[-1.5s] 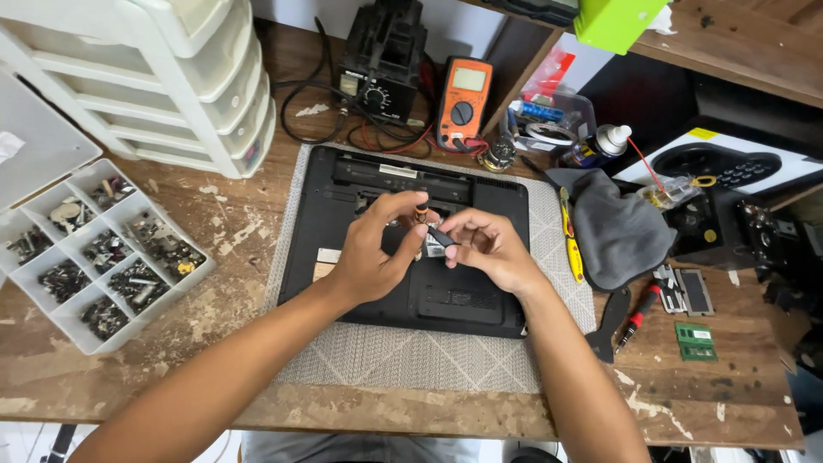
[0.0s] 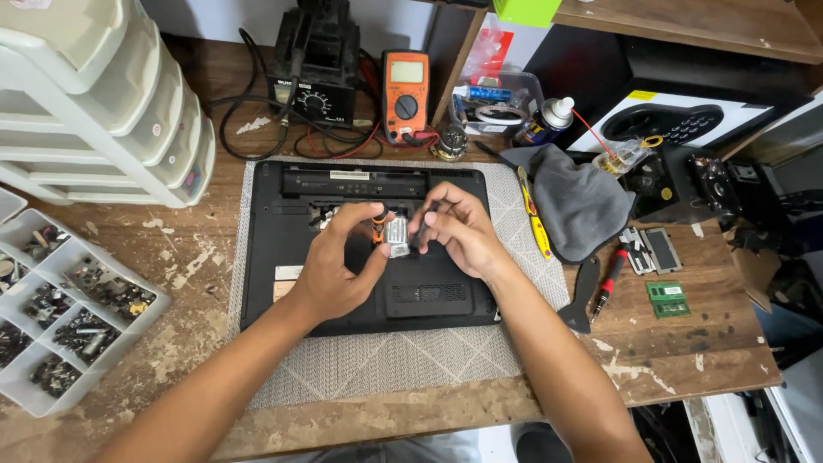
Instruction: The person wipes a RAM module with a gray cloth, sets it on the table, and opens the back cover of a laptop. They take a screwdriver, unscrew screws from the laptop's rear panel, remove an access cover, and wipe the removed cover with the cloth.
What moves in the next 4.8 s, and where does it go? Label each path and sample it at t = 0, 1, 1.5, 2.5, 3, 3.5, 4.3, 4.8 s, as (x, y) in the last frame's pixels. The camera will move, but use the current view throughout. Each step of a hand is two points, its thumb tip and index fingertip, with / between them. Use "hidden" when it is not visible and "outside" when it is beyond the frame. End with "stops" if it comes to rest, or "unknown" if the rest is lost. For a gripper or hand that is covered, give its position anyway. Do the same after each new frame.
small flat black tool: (423, 229) (550, 276) stops
gray cloth: (576, 203) (576, 203) (576, 203) (585, 187) (625, 198) (577, 194) (594, 200) (594, 200)
right hand: (427, 216)/(424, 209) (543, 277)/(551, 271) (536, 261)/(552, 264) (544, 186)/(570, 171) (647, 190)/(660, 190) (597, 186)/(597, 174) (508, 188)/(509, 170) (499, 188)/(510, 172)

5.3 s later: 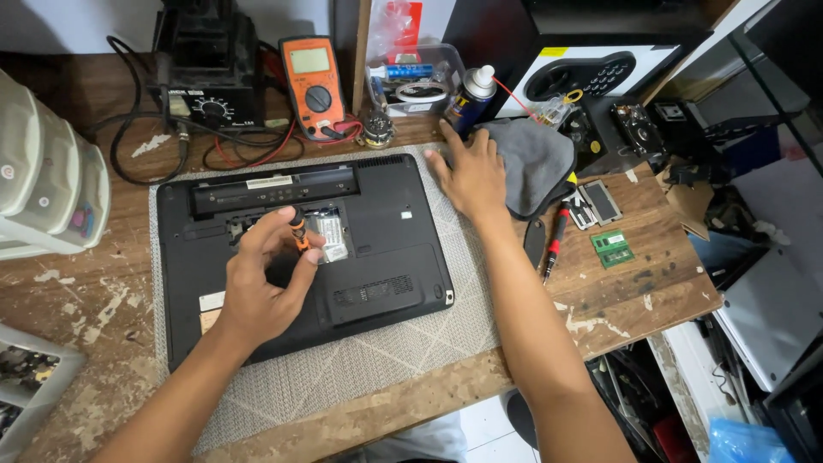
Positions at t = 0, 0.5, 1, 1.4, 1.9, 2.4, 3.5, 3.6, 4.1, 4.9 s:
orange and black screwdriver: (301, 239) (302, 238) (301, 238) (306, 246) (313, 257) (316, 246) (324, 254) (323, 258) (317, 249) (321, 251)
left hand: (312, 250)/(288, 206) (313, 250)/(289, 206) (314, 249)/(290, 205) (315, 257)/(302, 215) (299, 269)/(308, 230) (321, 261)/(313, 229) (320, 260)/(324, 244) (334, 264)/(328, 246) (313, 253)/(320, 236) (332, 258)/(325, 247)
right hand: (428, 152)/(444, 127) (429, 164)/(447, 146) (430, 174)/(451, 147) (332, 274)/(335, 251) (318, 267)/(318, 266) (316, 262)/(324, 259) (328, 270)/(317, 267) (313, 291)/(301, 261) (323, 259)/(313, 265) (313, 270)/(318, 251)

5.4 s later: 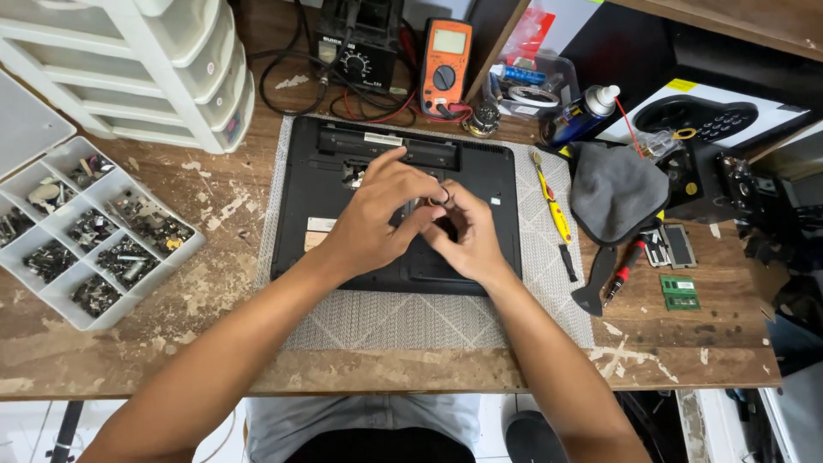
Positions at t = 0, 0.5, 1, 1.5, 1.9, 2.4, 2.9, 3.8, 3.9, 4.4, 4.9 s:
orange and black screwdriver: (433, 203) (428, 193) (452, 212) (430, 231) (430, 235) (427, 246) (427, 244) (427, 243) (426, 243) stops
left hand: (442, 208)/(448, 194) (437, 208)/(446, 174) (408, 236)/(409, 224) (406, 233)/(399, 229) (406, 236)/(399, 229) (408, 233)/(396, 229) (405, 234)/(396, 228) (405, 231)/(396, 228) (405, 232)/(396, 227) (404, 230)/(398, 227) (407, 228)/(404, 222)
right hand: (416, 218)/(424, 212) (420, 207)/(416, 215) (436, 230)/(493, 158) (411, 255)/(447, 193) (406, 260)/(442, 205) (407, 268)/(436, 223) (405, 263)/(441, 226) (406, 261)/(442, 221) (405, 264)/(440, 225) (409, 266)/(435, 235) (405, 265)/(420, 232)

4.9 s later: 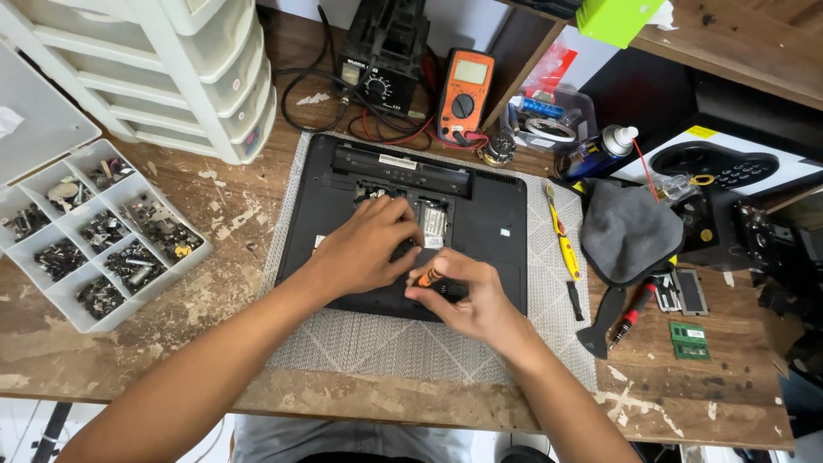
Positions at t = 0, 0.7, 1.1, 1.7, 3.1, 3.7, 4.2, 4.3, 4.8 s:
left hand: (414, 254)/(411, 248) (415, 260)/(410, 250) (416, 257)/(411, 250) (413, 253)/(411, 248) (413, 271)/(408, 248) (412, 263)/(410, 244) (418, 260)/(408, 249) stops
right hand: (410, 293)/(427, 263) (414, 292)/(426, 248) (416, 291)/(430, 255) (421, 288)/(443, 250) (411, 292)/(437, 258) (411, 292)/(424, 258) (412, 298)/(421, 261) (413, 299)/(427, 261) (416, 293)/(433, 255)

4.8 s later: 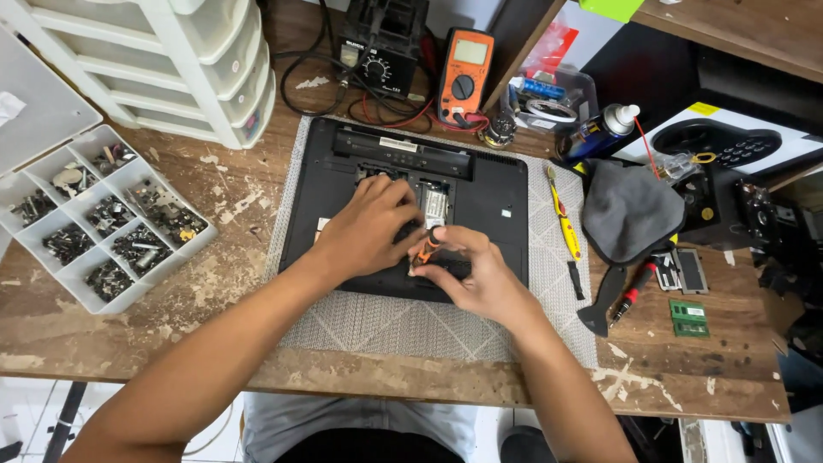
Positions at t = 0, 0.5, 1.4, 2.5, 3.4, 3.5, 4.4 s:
left hand: (418, 238)/(414, 226) (419, 239)/(413, 227) (418, 241)/(412, 229) (419, 236)/(413, 229) (415, 240)/(412, 228) (418, 236)/(412, 230) (403, 261)/(418, 233)
right hand: (418, 272)/(434, 232) (422, 270)/(435, 230) (417, 274)/(431, 234) (423, 273)/(438, 239) (418, 276)/(440, 232) (416, 270)/(444, 234) (421, 267)/(451, 225)

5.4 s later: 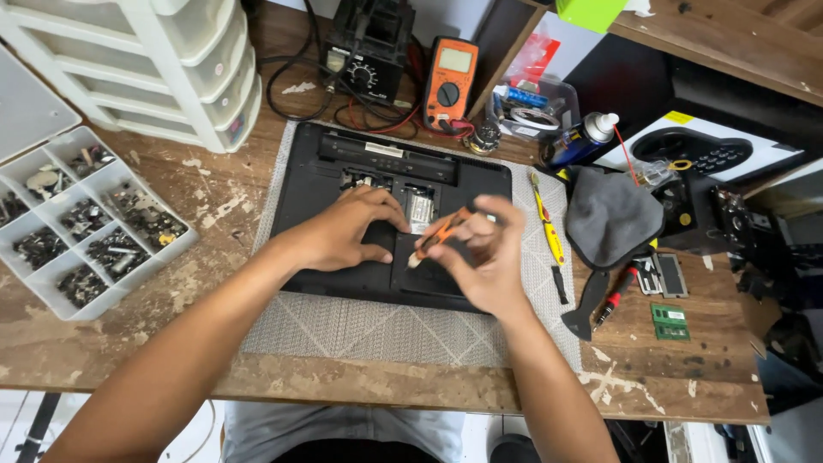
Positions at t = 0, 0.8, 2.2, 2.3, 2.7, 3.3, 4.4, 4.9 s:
orange and black screwdriver: (440, 233) (458, 212) (515, 209) (520, 210) (567, 203) (537, 182) (558, 163) (522, 217)
black vented laptop access cover: (436, 277) (436, 277) (489, 241) (496, 236) (494, 202) (481, 198) (450, 176) (440, 179)
left hand: (388, 260)/(401, 233) (394, 259)/(402, 234) (456, 208)/(459, 191) (459, 199)/(459, 186) (447, 183)/(440, 197) (431, 176)/(430, 187) (413, 179)/(413, 166) (408, 165)/(412, 170)
right hand: (429, 254)/(475, 202) (449, 222)/(496, 169) (532, 178)/(515, 166) (537, 178)/(523, 167) (594, 178)/(580, 166) (519, 204)/(519, 209) (540, 181)/(529, 175) (519, 233)/(517, 191)

